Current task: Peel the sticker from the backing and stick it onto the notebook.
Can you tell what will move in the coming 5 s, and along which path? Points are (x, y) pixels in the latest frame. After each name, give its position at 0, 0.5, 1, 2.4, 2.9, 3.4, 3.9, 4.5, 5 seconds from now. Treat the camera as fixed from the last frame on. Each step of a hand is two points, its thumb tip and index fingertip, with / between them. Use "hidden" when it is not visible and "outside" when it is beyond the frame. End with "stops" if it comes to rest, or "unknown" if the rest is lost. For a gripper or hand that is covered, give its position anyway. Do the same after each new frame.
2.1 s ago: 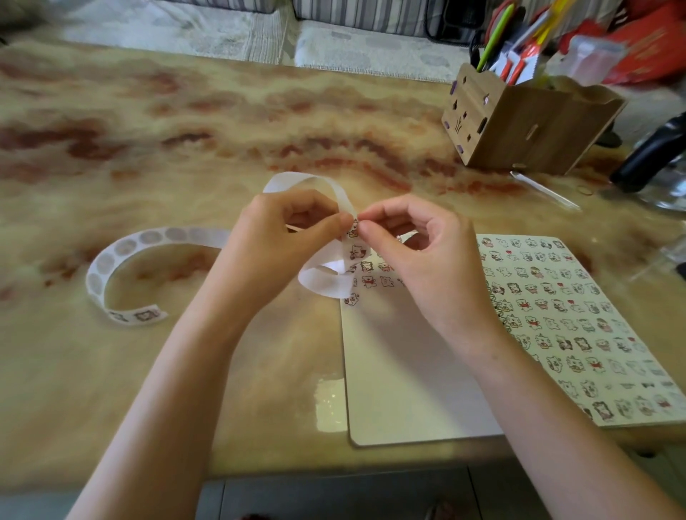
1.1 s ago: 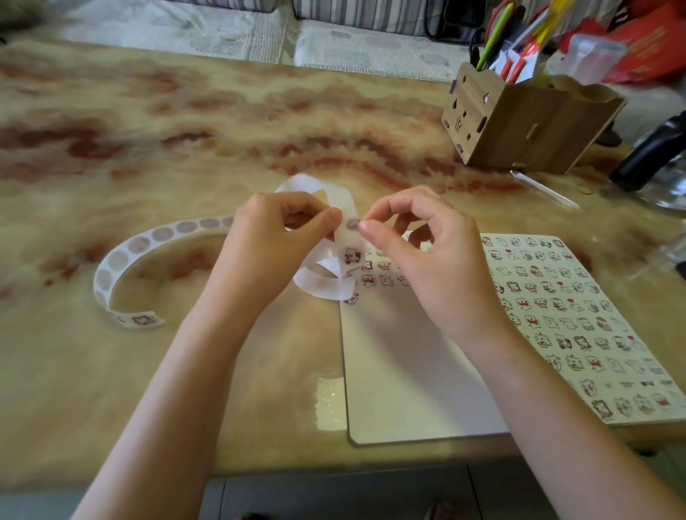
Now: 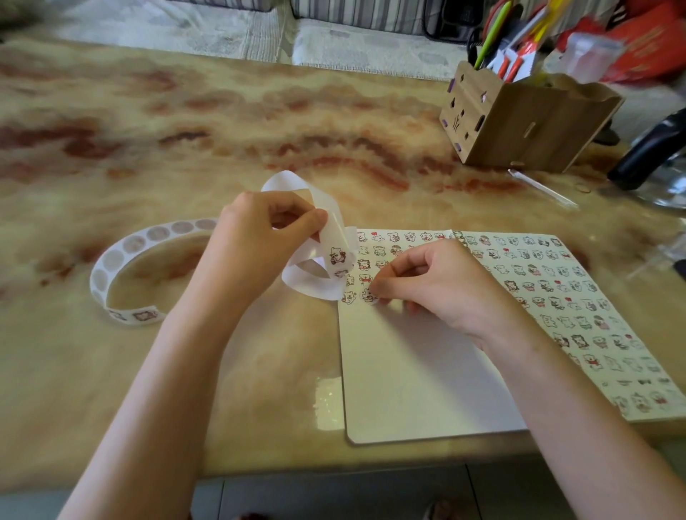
white sticker backing strip: (329, 214) (333, 215) (333, 215) (344, 207) (355, 199) (355, 202) (354, 206) (347, 215) (346, 216)
round cartoon sticker: (338, 255) (340, 256) (341, 256) (351, 248) (360, 225) (360, 230) (358, 236) (384, 236) (392, 293)
left hand: (321, 210)/(328, 229) (324, 211)/(329, 229) (323, 210)/(330, 229) (335, 202)/(343, 225) (355, 211)/(359, 222) (356, 219)/(354, 227) (350, 212)/(356, 230) (337, 211)/(342, 228) (334, 211)/(339, 230)
right hand: (370, 291)/(369, 294) (370, 294)/(370, 296) (361, 293)/(380, 271) (353, 246)/(357, 239) (367, 223)/(364, 215) (365, 226)/(365, 220) (363, 232)/(364, 231) (384, 236)/(386, 236) (388, 289)/(390, 291)

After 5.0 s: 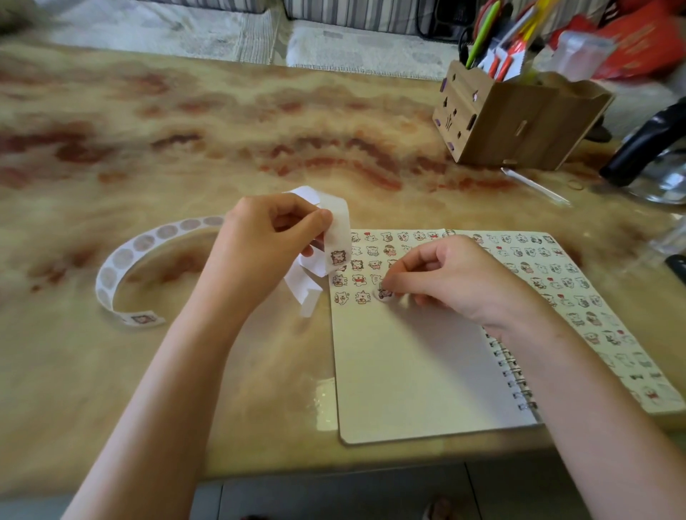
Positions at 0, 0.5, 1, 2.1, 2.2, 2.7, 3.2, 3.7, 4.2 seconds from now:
white sticker backing strip: (338, 217) (337, 217) (337, 218) (342, 218) (344, 218) (346, 212) (351, 208) (357, 208) (358, 203)
round sticker with square cartoon: (339, 257) (339, 257) (339, 257) (342, 257) (342, 256) (346, 247) (356, 240) (363, 235) (367, 233)
left hand: (326, 212)/(331, 231) (325, 213)/(330, 230) (326, 213)/(331, 230) (329, 212)/(335, 230) (330, 212)/(336, 230) (332, 202)/(338, 224) (335, 192)/(344, 224) (362, 217)/(365, 233) (366, 214)/(371, 232)
right hand: (381, 289)/(383, 290) (379, 291)/(382, 294) (376, 292)/(381, 293) (366, 295)/(386, 271) (378, 291)/(388, 272) (356, 243)/(366, 230) (359, 235)/(367, 225) (369, 230)/(369, 224) (374, 226)/(373, 222)

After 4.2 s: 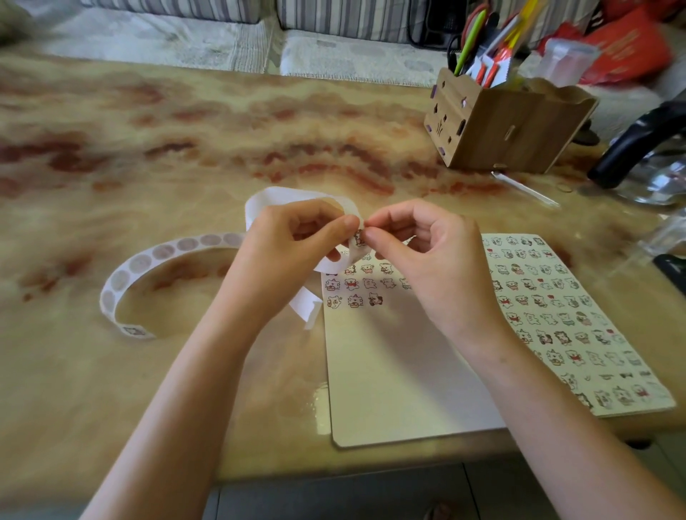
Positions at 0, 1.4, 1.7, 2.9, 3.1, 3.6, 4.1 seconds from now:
white sticker backing strip: (348, 208) (343, 223) (345, 224) (346, 225) (348, 224) (351, 225) (353, 222)
round sticker with square cartoon: (358, 237) (396, 290) (393, 296) stops
left hand: (357, 218)/(362, 236) (333, 220)/(338, 241) (334, 221)/(339, 244) (335, 223)/(340, 247) (336, 220)/(339, 246) (339, 222)/(342, 246) (340, 214)/(346, 234)
right hand: (364, 231)/(363, 227) (394, 284)/(396, 287) (393, 292)/(393, 296) (389, 283)/(400, 276) (380, 293)/(401, 277) (390, 283)/(399, 275) (361, 254)/(368, 238)

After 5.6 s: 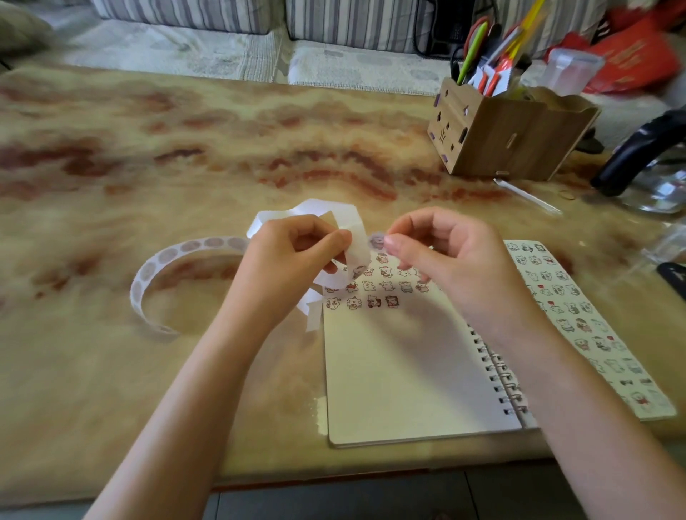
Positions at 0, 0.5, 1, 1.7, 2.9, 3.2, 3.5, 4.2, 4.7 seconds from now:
round cartoon sticker: (378, 241) (413, 298) stops
round cartoon sticker: hidden hidden hidden hidden (368, 248) (371, 248) (373, 250) (370, 253) (435, 292)
left hand: (346, 231)/(347, 253) (344, 232)/(344, 252) (343, 233)/(343, 253) (345, 233)/(345, 253) (344, 206)/(353, 231) (367, 230)/(367, 247) (368, 232)/(372, 248) (357, 230)/(360, 250) (350, 233)/(353, 252)
right hand: (382, 243)/(385, 240) (407, 292)/(411, 294) (409, 294)/(412, 301) (398, 295)/(416, 279) (370, 248)/(382, 229) (376, 247)/(376, 239) (378, 248)/(376, 243) (373, 251)/(376, 250) (431, 284)/(436, 287)

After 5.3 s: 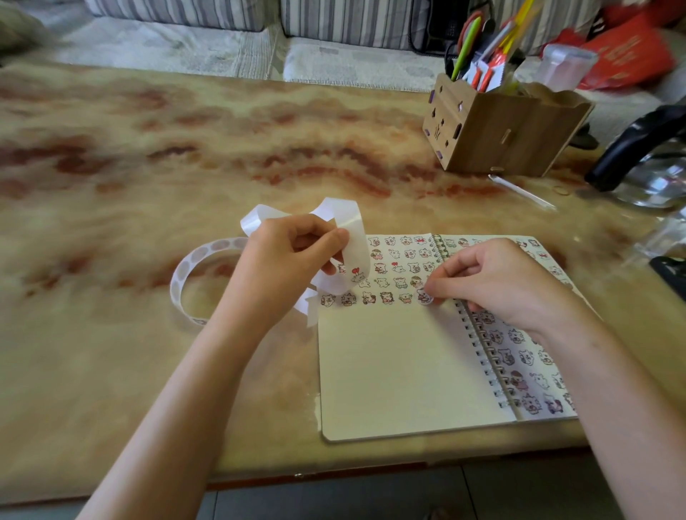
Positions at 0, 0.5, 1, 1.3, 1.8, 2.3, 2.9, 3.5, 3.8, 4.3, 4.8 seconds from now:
round cartoon sticker with red heart: (357, 273) (356, 274) (357, 274) (357, 274) (358, 272) (360, 262) (365, 250) (366, 254) (364, 256) (416, 265) (441, 293)
left hand: (343, 230)/(346, 249) (342, 229)/(347, 248) (343, 229)/(348, 248) (342, 229)/(347, 248) (345, 227)/(350, 246) (342, 219)/(350, 237) (351, 212)/(363, 246) (362, 231)/(365, 248) (358, 232)/(358, 250) (344, 232)/(348, 251) (344, 233)/(347, 252)
right hand: (419, 288)/(423, 292) (421, 289)/(426, 296) (409, 291)/(436, 273) (410, 285)/(433, 278) (385, 330)/(410, 281) (370, 254)/(383, 241) (369, 249)/(372, 240) (371, 249)/(373, 247) (367, 253)/(370, 250) (414, 262)/(416, 261) (430, 281)/(439, 286)

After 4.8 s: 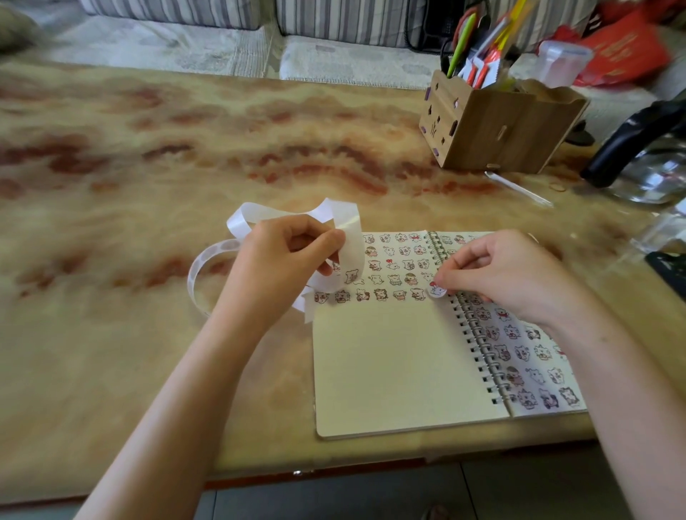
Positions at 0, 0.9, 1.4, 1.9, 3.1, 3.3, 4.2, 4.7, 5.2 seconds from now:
white sticker backing strip: (349, 224) (349, 225) (347, 223) (343, 220) (330, 210) (329, 212) (318, 222) stops
round cartoon sticker: (352, 276) (351, 276) (349, 274) (346, 268) (338, 249) (335, 252) (332, 313) (326, 315) (326, 315)
left hand: (339, 230)/(343, 249) (339, 230)/(343, 249) (336, 228)/(340, 247) (331, 222)/(337, 242) (334, 229)/(335, 241) (330, 230)/(331, 245) (309, 224)/(311, 238) stops
right hand: (426, 277)/(435, 283) (427, 282)/(434, 286) (428, 282)/(445, 268) (416, 242)/(425, 239) (343, 247)/(342, 240) (342, 249)/(341, 244) (334, 306)/(333, 309) (324, 309)/(326, 316) (321, 309)/(333, 311)

